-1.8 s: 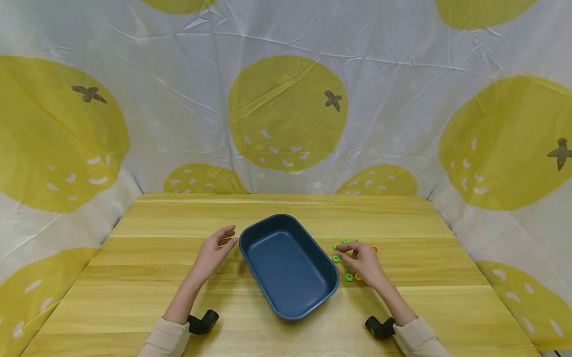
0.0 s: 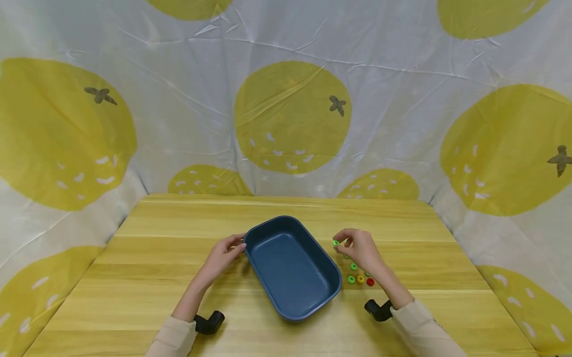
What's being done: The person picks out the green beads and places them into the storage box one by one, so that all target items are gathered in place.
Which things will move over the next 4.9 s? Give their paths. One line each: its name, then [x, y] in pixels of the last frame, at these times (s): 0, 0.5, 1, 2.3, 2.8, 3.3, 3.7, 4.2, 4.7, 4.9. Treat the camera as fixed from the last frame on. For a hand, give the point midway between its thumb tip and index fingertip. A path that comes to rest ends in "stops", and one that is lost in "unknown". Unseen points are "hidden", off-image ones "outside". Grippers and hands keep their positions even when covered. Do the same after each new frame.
green bead: [336, 243] [302, 226] [269, 236] [259, 250] stops
right hand: [328, 245] [294, 228] [260, 238] [250, 252] [252, 244] [269, 229] [300, 217] [325, 229] [335, 241] [335, 243]

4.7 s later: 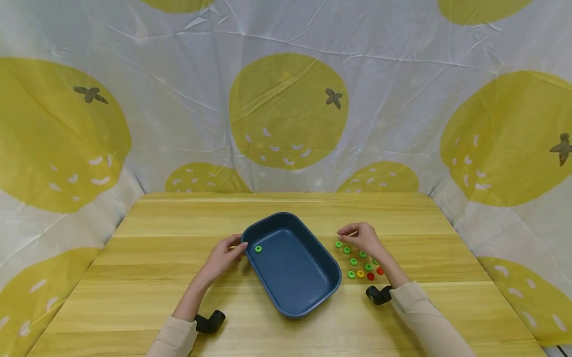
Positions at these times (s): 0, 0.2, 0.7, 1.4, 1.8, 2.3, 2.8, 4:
green bead: [339, 244] [339, 244] [338, 244] [339, 241] [340, 236] [333, 220] [307, 208] [267, 234]
right hand: [334, 237] [334, 239] [332, 244] [332, 244] [333, 238] [327, 223] [301, 211] [259, 235]

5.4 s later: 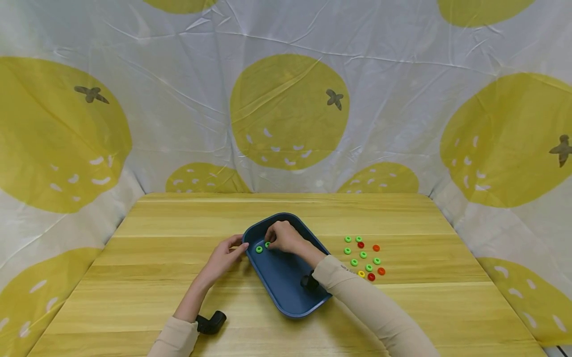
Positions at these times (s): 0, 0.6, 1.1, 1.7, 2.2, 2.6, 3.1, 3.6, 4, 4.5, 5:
green bead: [347, 251] [347, 251] [347, 251] [347, 251] [347, 251] [347, 251] [347, 251] [347, 251] [348, 249] [348, 246] [345, 239]
right hand: [260, 245] [258, 239] [262, 226] [279, 215] [309, 214] [330, 224] [339, 237] [343, 249] [341, 252] [342, 248] [339, 241]

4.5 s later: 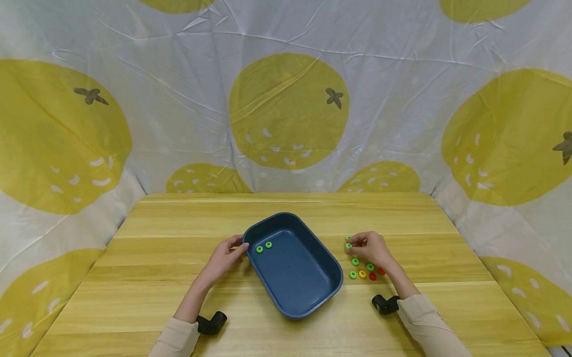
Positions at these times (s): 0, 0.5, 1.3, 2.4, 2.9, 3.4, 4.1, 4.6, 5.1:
green bead: [349, 246] [345, 239] [324, 218] [277, 230] [275, 240] stops
right hand: [342, 248] [339, 241] [317, 220] [269, 232] [267, 241] [267, 242] [269, 234] [283, 221] [306, 221]

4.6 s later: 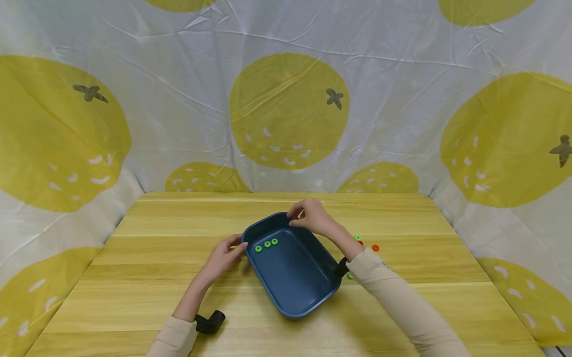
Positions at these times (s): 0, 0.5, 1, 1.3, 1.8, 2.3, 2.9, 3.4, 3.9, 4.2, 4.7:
green bead: [348, 238] [348, 238] [348, 238] [348, 238] [348, 238] [347, 238] [347, 234] [337, 222] [318, 209] [306, 206] [289, 214]
right hand: [282, 221] [306, 221] [330, 227] [337, 230] [340, 235] [341, 240] [340, 236] [331, 224] [311, 211] [299, 208] [281, 216]

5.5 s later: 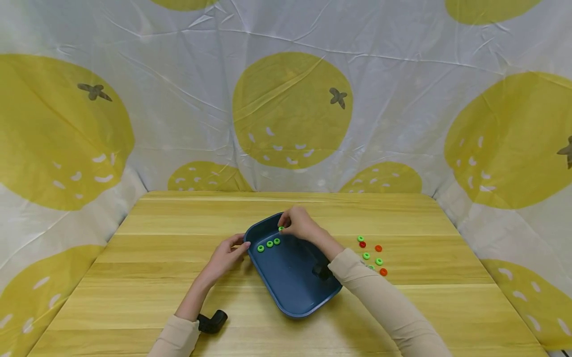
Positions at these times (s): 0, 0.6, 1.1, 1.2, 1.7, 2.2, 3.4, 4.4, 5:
green bead: [281, 229] [283, 238] stops
right hand: [273, 231] [274, 238] [276, 239] [276, 238] [274, 235] [273, 228] [320, 215] [351, 230] [354, 235]

